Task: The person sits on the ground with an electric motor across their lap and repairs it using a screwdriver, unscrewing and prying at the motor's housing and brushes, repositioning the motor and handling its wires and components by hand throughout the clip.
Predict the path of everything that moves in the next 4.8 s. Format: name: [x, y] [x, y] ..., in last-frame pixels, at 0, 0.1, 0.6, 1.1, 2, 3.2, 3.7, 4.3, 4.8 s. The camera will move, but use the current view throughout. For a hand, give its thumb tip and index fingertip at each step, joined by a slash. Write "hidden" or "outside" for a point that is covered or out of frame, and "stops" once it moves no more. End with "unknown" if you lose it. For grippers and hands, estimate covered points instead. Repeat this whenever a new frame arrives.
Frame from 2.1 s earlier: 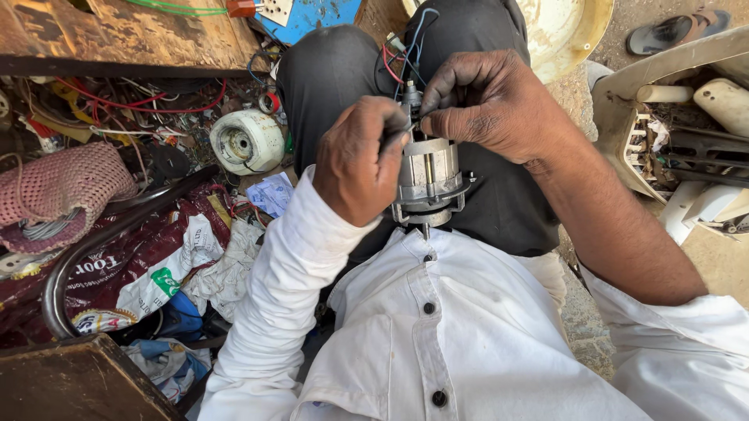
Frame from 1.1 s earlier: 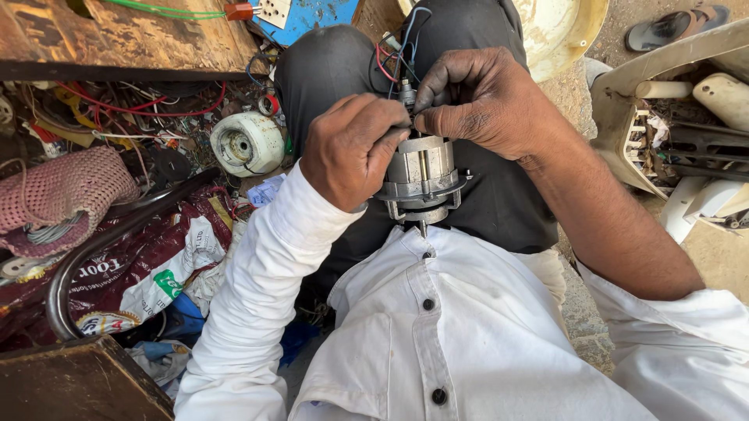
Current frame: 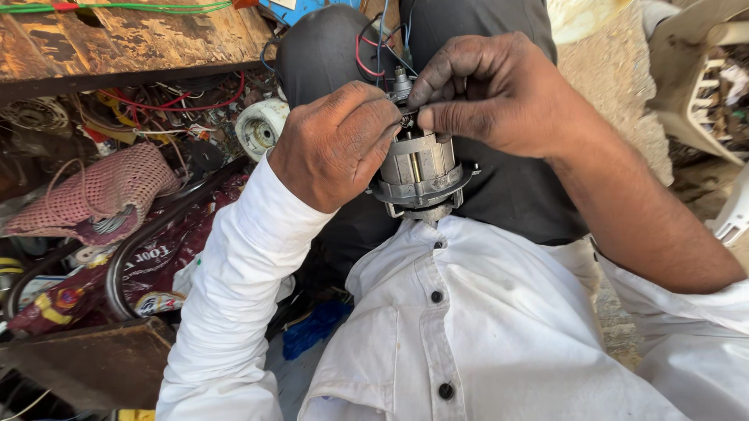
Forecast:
silver electric motor with wires: [418, 167] [418, 167] [411, 169] [410, 167] [415, 162] [414, 157] [414, 155] [411, 156] [409, 152]
left hand: [395, 134]/[392, 113] [392, 139]/[390, 116] [388, 140]/[391, 114] [391, 132]/[398, 109] [401, 111]/[392, 97] [399, 108]/[403, 92] [399, 107]/[393, 103] [404, 99]/[399, 93] [399, 97]/[392, 87]
right hand: [424, 121]/[421, 104] [421, 132]/[424, 110] [418, 149]/[421, 128] [428, 127]/[432, 107] [420, 118]/[429, 98] [424, 108]/[433, 98] [426, 99]/[437, 96] [418, 105]/[425, 99] [413, 111]/[417, 95]

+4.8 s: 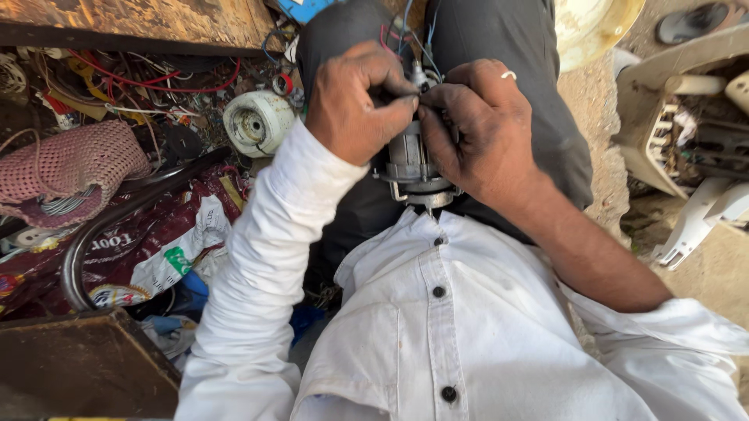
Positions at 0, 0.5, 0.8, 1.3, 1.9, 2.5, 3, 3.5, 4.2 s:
silver electric motor with wires: [414, 152] [429, 143] [426, 147] [424, 143] [424, 147] [422, 148] [426, 149] [403, 170] [409, 160]
left hand: [409, 99]/[403, 89] [406, 106]/[418, 87] [404, 109]/[415, 87] [407, 106]/[415, 88] [407, 108]/[409, 101] [409, 103]/[413, 91] [407, 109]/[410, 95] [385, 146]/[388, 131] [382, 161]/[390, 126]
right hand: [423, 113]/[430, 98] [447, 98]/[453, 85] [440, 112]/[443, 97] [435, 107]/[442, 87] [436, 100]/[446, 86] [434, 107]/[452, 101] [451, 92]/[465, 79] [413, 166]/[415, 138] [423, 148]/[426, 126]

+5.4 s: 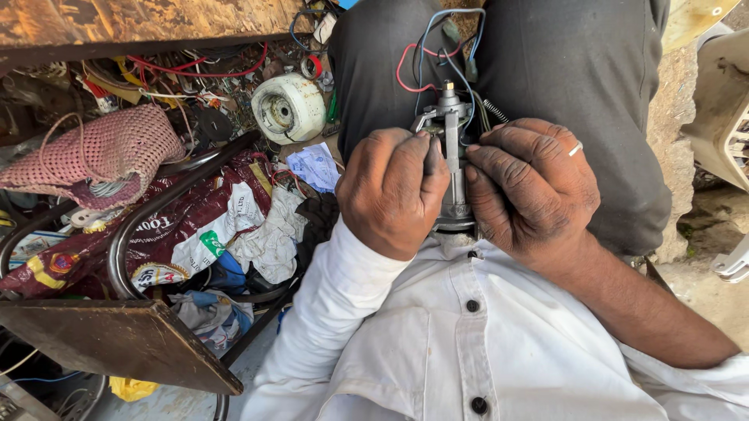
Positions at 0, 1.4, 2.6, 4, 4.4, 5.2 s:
silver electric motor with wires: [453, 175] [482, 182] [501, 163] [499, 155] [488, 161] [503, 158]
left hand: [435, 143]/[424, 135] [460, 163]/[467, 143] [493, 122]/[488, 110] [512, 102]/[492, 93] [506, 107]/[488, 98] [502, 115]/[489, 106]
right hand: [469, 165]/[476, 149] [480, 137]/[477, 125] [524, 117]/[521, 104] [523, 98]/[537, 82] [524, 133]/[525, 115] [538, 113]/[547, 89]

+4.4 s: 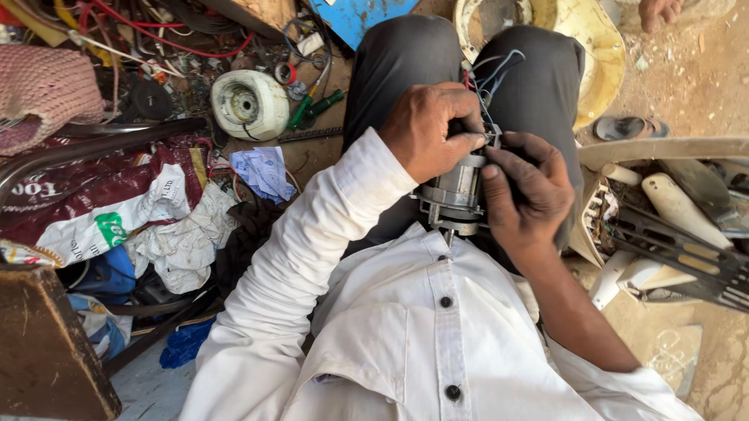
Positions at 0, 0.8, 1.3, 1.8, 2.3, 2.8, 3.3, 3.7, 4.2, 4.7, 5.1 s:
silver electric motor with wires: [459, 181] [468, 183] [473, 159] [556, 173] [521, 174] [473, 190] [467, 191] [477, 192] [477, 195] [481, 194] [475, 190]
blue-handled screwdriver: hidden hidden hidden [339, 180] [305, 169] [249, 152] [405, 198] [430, 207] [436, 197] [451, 178] [453, 170]
left hand: [481, 140]/[469, 129] [475, 147]/[468, 136] [492, 115]/[479, 86] [279, 181]/[269, 179] [367, 169]/[358, 166] [251, 123]/[285, 145] [431, 189]/[426, 176] [458, 189]/[442, 183] [463, 186]/[444, 175] [473, 160]/[459, 160] [472, 152]/[463, 148]
right hand: [491, 163]/[495, 149] [499, 152]/[506, 137] [505, 112]/[498, 96] [586, 125]/[587, 117] [559, 137]/[550, 125] [492, 158]/[488, 144] [482, 157]/[478, 144] [479, 155]/[479, 143] [477, 156]/[478, 144] [476, 154]/[479, 148] [474, 147]/[477, 141]

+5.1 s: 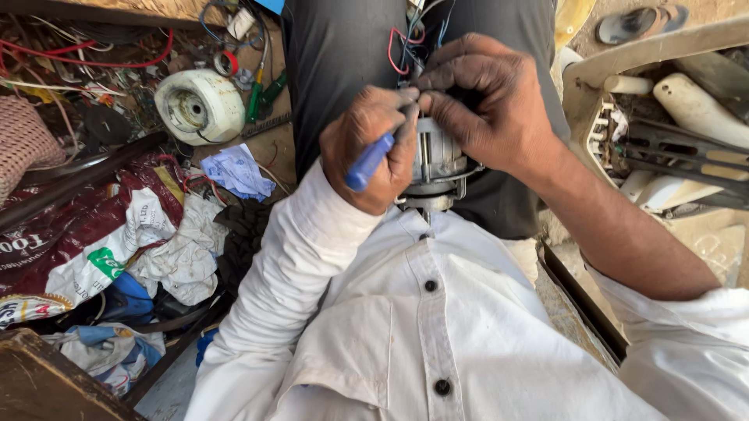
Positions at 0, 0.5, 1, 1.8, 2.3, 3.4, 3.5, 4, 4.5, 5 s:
blue-handled screwdriver: [385, 143] [344, 139] [376, 129] [297, 130] [304, 139] [361, 154] [373, 155] [314, 152] [326, 143] [342, 144]
left hand: [416, 109]/[395, 110] [394, 118]/[368, 116] [417, 108]/[394, 107] [360, 114]/[332, 110] [370, 123]/[339, 116] [410, 129]/[382, 125] [414, 132]/[388, 129] [373, 134]/[349, 127] [381, 132]/[362, 126] [402, 127]/[380, 125]
right hand: [424, 99]/[426, 92] [431, 101]/[433, 89] [429, 96]/[434, 83] [438, 103]/[434, 89] [454, 101]/[443, 82] [438, 112]/[435, 94] [438, 107]/[438, 93] [439, 106]/[438, 90] [445, 106]/[447, 91] [446, 105]/[453, 96]

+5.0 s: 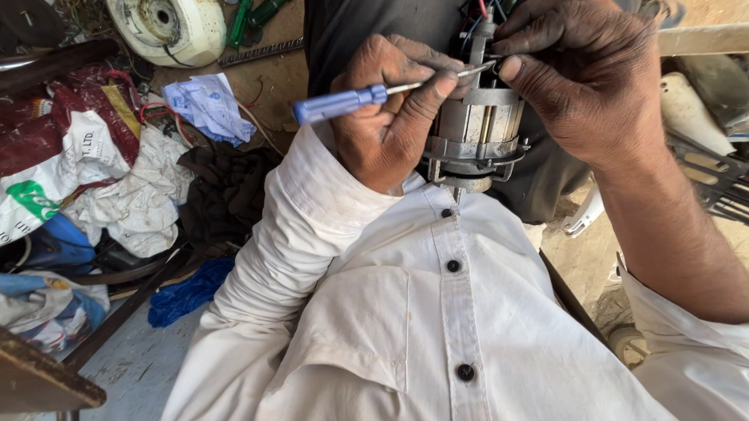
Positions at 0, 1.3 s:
blue-handled screwdriver: [379, 92] [263, 108]
left hand: [447, 83]/[422, 76] [334, 67]/[304, 75]

